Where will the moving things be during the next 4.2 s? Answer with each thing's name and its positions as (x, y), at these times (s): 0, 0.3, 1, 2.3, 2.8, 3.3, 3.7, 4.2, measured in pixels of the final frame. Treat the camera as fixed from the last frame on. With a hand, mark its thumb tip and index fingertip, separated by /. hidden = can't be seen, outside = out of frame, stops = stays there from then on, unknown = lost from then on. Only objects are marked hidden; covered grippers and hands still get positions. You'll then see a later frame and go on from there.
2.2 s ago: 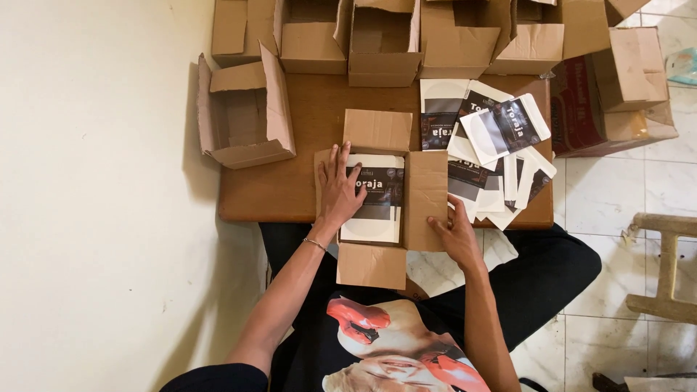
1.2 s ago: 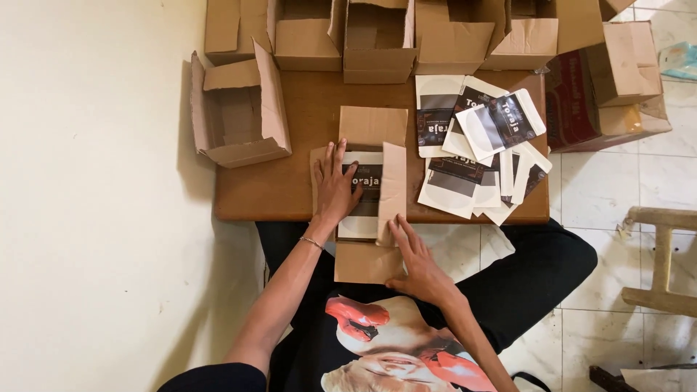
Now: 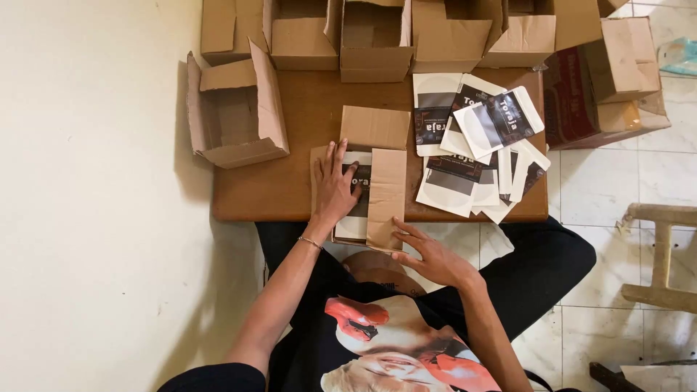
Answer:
left hand: (359, 184)/(357, 166) (359, 175)/(357, 159) (331, 171)/(323, 155) (369, 205)/(354, 163) (365, 242)/(358, 195) (357, 233)/(358, 199) (356, 232)/(358, 187) (362, 231)/(358, 197)
right hand: (392, 256)/(390, 236) (392, 247)/(392, 236) (394, 231)/(396, 225) (371, 184)/(392, 139) (374, 186)/(388, 144) (380, 184)/(393, 141) (388, 174)/(399, 147) (403, 164)/(409, 125)

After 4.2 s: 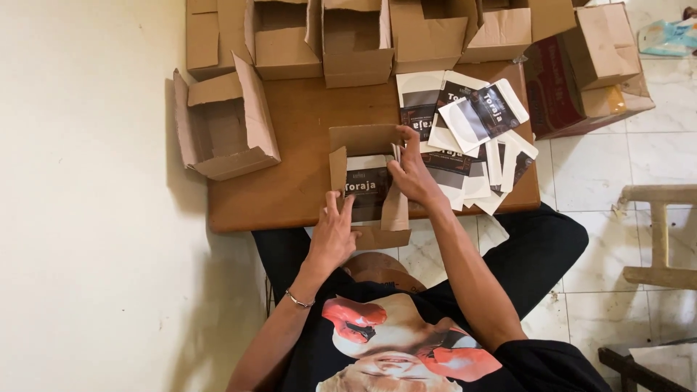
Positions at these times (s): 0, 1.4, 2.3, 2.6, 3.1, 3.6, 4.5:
left hand: (358, 234)/(352, 200) (358, 232)/(347, 185) (357, 233)/(349, 185) (362, 237)/(351, 188) (375, 251)/(349, 191) (381, 259)/(359, 240) (362, 257)/(341, 239)
right hand: (394, 165)/(396, 126) (409, 161)/(400, 140) (395, 157)/(390, 149) (384, 152)/(387, 153) (384, 156)/(377, 143) (378, 150)/(375, 154) (377, 157)/(367, 153)

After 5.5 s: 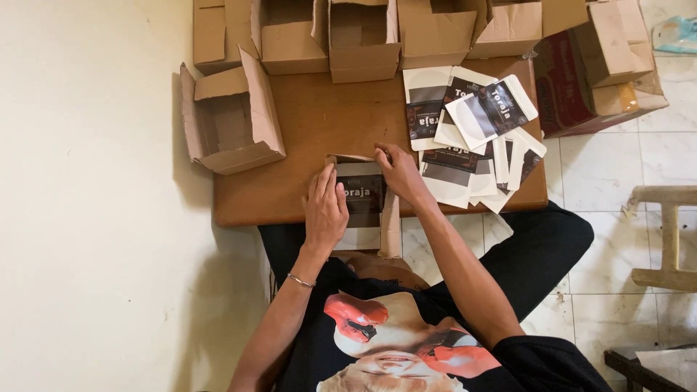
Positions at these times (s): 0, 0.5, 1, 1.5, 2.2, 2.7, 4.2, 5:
small brown cardboard box: (363, 205) (362, 206) (357, 210) (356, 215) (357, 217) (358, 216) (352, 192) (355, 200)
left hand: (340, 185)/(337, 171) (353, 185)/(342, 173) (356, 189)/(339, 171) (334, 180)/(335, 180) (347, 191)/(334, 183) (342, 179)/(334, 177) (337, 167)/(320, 146) (341, 176)/(329, 164)
right hand: (377, 150)/(374, 147) (373, 155)/(367, 147) (357, 164)/(361, 159) (357, 166)/(350, 159) (355, 167)/(352, 162) (368, 223)/(381, 171) (367, 236)/(361, 229) (375, 226)/(369, 209)

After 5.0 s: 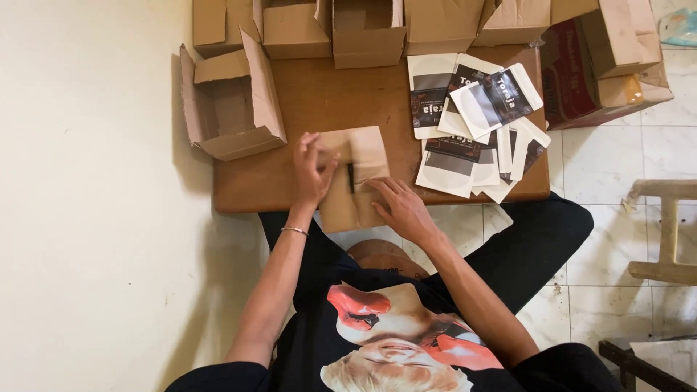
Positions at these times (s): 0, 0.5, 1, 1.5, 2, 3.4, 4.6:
small brown cardboard box: (353, 179) (353, 178) (363, 168) (365, 159) (367, 158) stops
left hand: (340, 154)/(327, 142) (329, 149)/(326, 153) (358, 136)/(350, 133) (370, 150)/(367, 123) (352, 141)/(353, 118) (377, 130)/(384, 104) (372, 123)/(375, 103)
right hand: (373, 204)/(367, 187) (370, 203)/(367, 185) (348, 183)/(366, 146) (354, 176)/(366, 145) (356, 234)/(371, 194) (353, 186)/(358, 156) (358, 203)/(364, 175)

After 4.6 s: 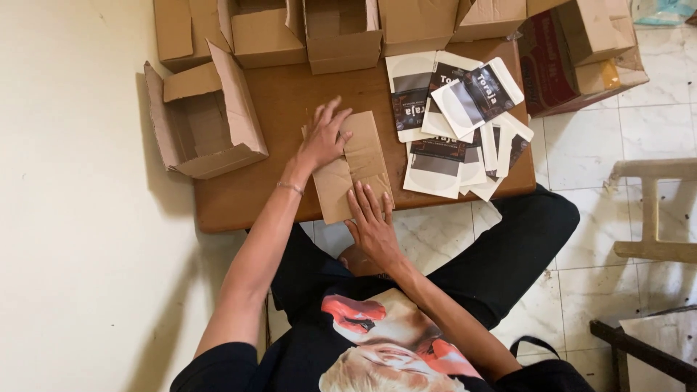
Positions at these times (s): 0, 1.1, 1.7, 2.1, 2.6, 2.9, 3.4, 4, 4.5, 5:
left hand: (351, 135)/(353, 114) (337, 167)/(309, 144) (321, 134)/(303, 118) (323, 136)/(309, 117) (322, 135)/(307, 114) (317, 137)/(306, 116) (357, 175)/(336, 141) (345, 168)/(335, 141) (346, 172)/(339, 145) (347, 172)/(339, 147)
right hand: (343, 220)/(347, 191) (375, 186)/(389, 157) (370, 164)/(393, 132) (362, 162)/(383, 124) (365, 161)/(369, 129) (366, 155)/(368, 126) (366, 140)/(361, 127) (372, 180)/(365, 127) (367, 177)/(363, 126) (365, 174)/(363, 127)

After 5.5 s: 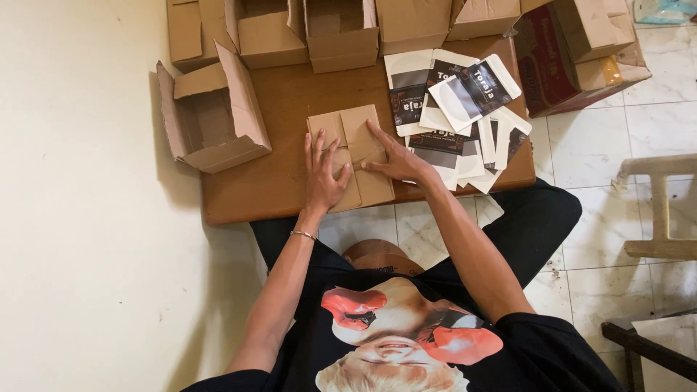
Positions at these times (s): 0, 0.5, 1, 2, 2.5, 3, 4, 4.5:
small brown cardboard box: (351, 158) (351, 158) (353, 157) (345, 166) (354, 170) stops
left hand: (348, 166)/(341, 140) (349, 166)/(341, 140) (350, 166)/(344, 140) (345, 166)/(303, 142) (329, 166)/(328, 149) (252, 297)/(255, 301) (240, 302)/(246, 307) (252, 300)/(252, 306)
right hand: (364, 168)/(364, 120) (365, 166)/(365, 120) (368, 148)/(369, 119) (361, 171)/(375, 133) (375, 172)/(388, 141) (379, 167)/(393, 141) stops

